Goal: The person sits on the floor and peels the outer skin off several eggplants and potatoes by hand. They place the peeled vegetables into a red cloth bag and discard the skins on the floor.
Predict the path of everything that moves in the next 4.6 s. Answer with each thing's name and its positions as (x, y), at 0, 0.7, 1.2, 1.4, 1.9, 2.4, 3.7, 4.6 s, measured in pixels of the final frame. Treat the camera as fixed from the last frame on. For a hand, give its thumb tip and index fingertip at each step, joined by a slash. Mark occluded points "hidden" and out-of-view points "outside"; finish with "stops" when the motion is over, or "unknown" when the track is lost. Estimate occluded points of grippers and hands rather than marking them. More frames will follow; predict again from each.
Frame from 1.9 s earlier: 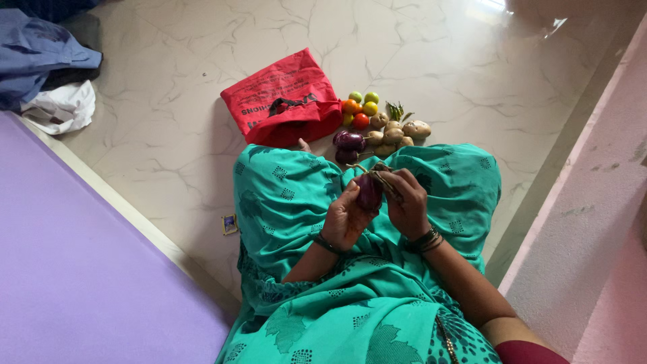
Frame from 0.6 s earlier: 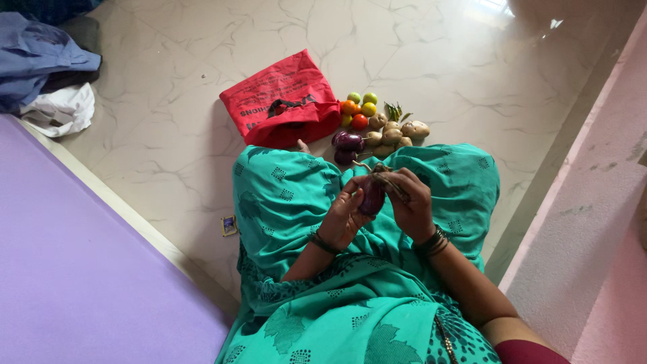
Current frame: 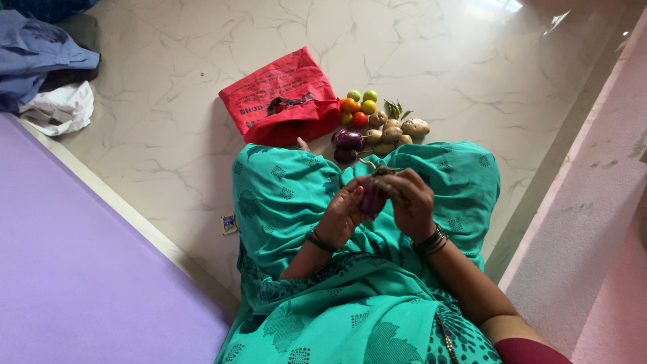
small striped purple eggplant: (371, 196) (376, 200) (368, 183) (378, 199) (370, 193) (366, 181) (365, 181) (375, 200)
small dark patterned rag: (387, 181) (392, 181) (371, 199) (392, 178) (381, 187) (361, 202) (362, 203) (385, 182)
left hand: (357, 187)/(373, 179) (364, 200)/(375, 179) (352, 186)/(367, 175) (362, 195)/(376, 181) (359, 195)/(369, 172) (351, 187)/(362, 169) (352, 187)/(359, 163) (361, 195)/(371, 174)
right hand: (388, 187)/(383, 178) (393, 189)/(388, 179) (379, 203)/(369, 193) (392, 185)/(388, 174) (385, 193)/(380, 183) (376, 213)/(363, 200) (376, 213)/(363, 201) (390, 188)/(382, 178)

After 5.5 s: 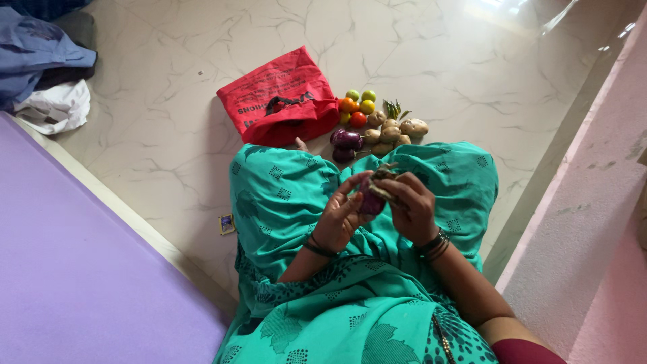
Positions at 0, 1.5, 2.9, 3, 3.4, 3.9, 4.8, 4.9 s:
small striped purple eggplant: (370, 200) (362, 188) (367, 202) (362, 192) (365, 198) (308, 129) hidden hidden
small dark patterned rag: (382, 181) (373, 193) (379, 185) (374, 193) (379, 181) (405, 138) (392, 115) (389, 117)
left hand: (357, 194)/(367, 175) (352, 190)/(360, 172) (355, 196)/(368, 179) (351, 188)/(364, 174) (351, 196)/(364, 178) (322, 128)/(309, 116) (319, 156)/(308, 154) (316, 155)/(306, 153)
right hand: (389, 194)/(380, 181) (382, 201)/(373, 189) (384, 194)/(377, 183) (379, 201)/(372, 190) (386, 189)/(378, 178) (403, 141)/(402, 131) (389, 117)/(389, 111) (386, 118)/(387, 111)

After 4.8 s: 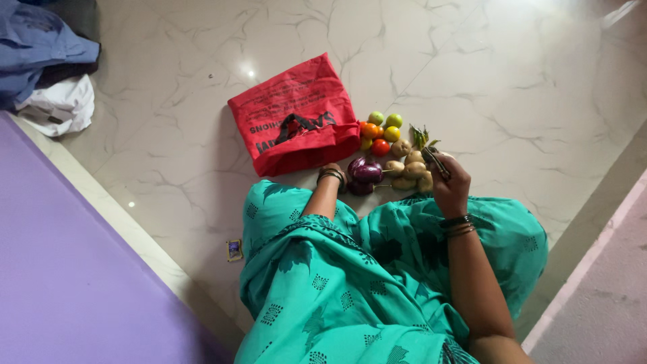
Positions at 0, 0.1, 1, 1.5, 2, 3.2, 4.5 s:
small dark patterned rag: (436, 162) (433, 166) (419, 172) (367, 146) hidden hidden hidden
left hand: (343, 180)/(330, 176) (340, 178)/(328, 174) (285, 103)/(287, 115) (280, 93)/(287, 94) (298, 119)/(292, 126) (294, 137)/(266, 114) (267, 148)/(270, 149)
right hand: (432, 163)/(432, 156) (429, 166)/(431, 159) (416, 174)/(415, 165) (356, 146)/(358, 145) (325, 119)/(326, 124) (323, 127)/(329, 105) (317, 134)/(316, 98)

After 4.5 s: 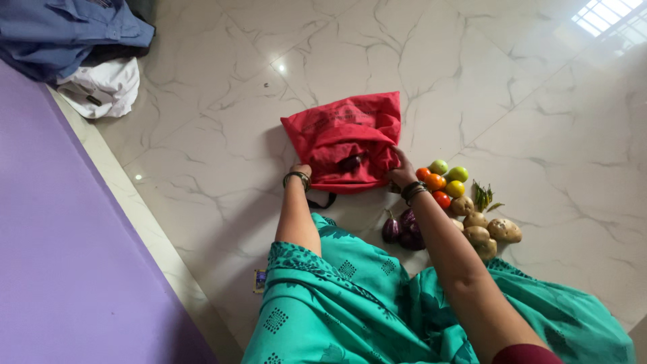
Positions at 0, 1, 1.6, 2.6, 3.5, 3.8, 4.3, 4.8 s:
small dark patterned rag: hidden hidden hidden hidden hidden hidden (494, 257) (495, 241)
left hand: (310, 168)/(312, 168) (358, 158)/(345, 133) (336, 139)/(338, 135) (330, 151)/(332, 148) (334, 169)/(334, 147) (338, 167)/(347, 157) (335, 158)/(339, 153) (343, 191)/(354, 179)
right hand: (377, 170)/(384, 130) (372, 146)/(374, 139) (372, 137)/(370, 140) (367, 151)/(367, 149) (377, 159)/(382, 139) (408, 176)/(408, 161) (501, 240)/(492, 219) (487, 248)/(496, 221)

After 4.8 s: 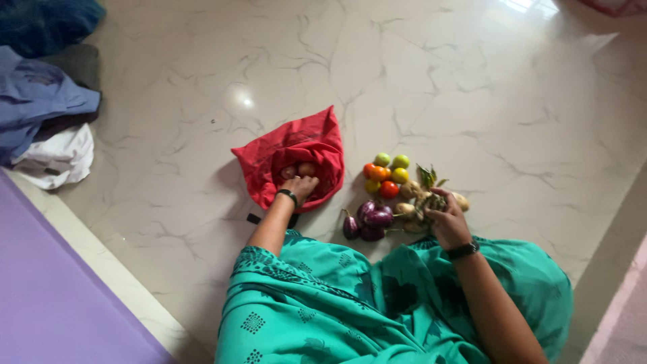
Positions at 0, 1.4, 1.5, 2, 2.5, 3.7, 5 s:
small dark patterned rag: (433, 205) (418, 186) (419, 189) (382, 191) (411, 189) (388, 194) (418, 195)
left hand: (307, 194)/(314, 181) (378, 173)/(393, 175) (380, 177)/(394, 177) (365, 178)/(378, 179) (386, 181)/(402, 173) (345, 171)/(385, 167) (393, 181)/(406, 179)
right hand: (428, 213)/(431, 188) (412, 187)/(416, 179) (408, 190)/(414, 182) (379, 202)/(378, 198) (403, 184)/(402, 178) (383, 203)/(381, 196) (404, 190)/(404, 184)

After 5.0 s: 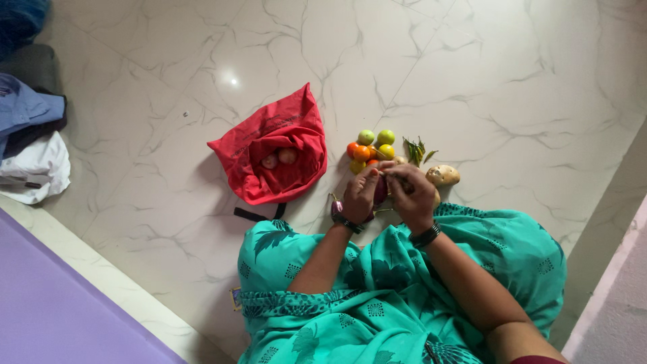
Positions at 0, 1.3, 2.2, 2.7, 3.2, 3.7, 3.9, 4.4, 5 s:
dark purple eggplant: (379, 188) (381, 188) (386, 185) (375, 174) (374, 173) (388, 179) (376, 171) (389, 187) (381, 184)
small dark patterned rag: (403, 183) (406, 182) (411, 177) (378, 189) (378, 188) (417, 175) (374, 192) (416, 178) (413, 176)
left hand: (375, 172)/(390, 167) (373, 171)/(387, 166) (375, 171)/(390, 167) (361, 166)/(378, 163) (358, 164)/(375, 159) (375, 174)/(389, 164) (365, 170)/(377, 161) (382, 181)/(394, 171) (372, 177)/(384, 164)
right hand: (388, 180)/(388, 173) (390, 175)/(391, 171) (396, 170)/(398, 166) (383, 185)/(379, 182) (380, 189)/(377, 185) (401, 169)/(404, 165) (380, 186)/(379, 185) (401, 171)/(402, 166) (397, 170)/(399, 167)

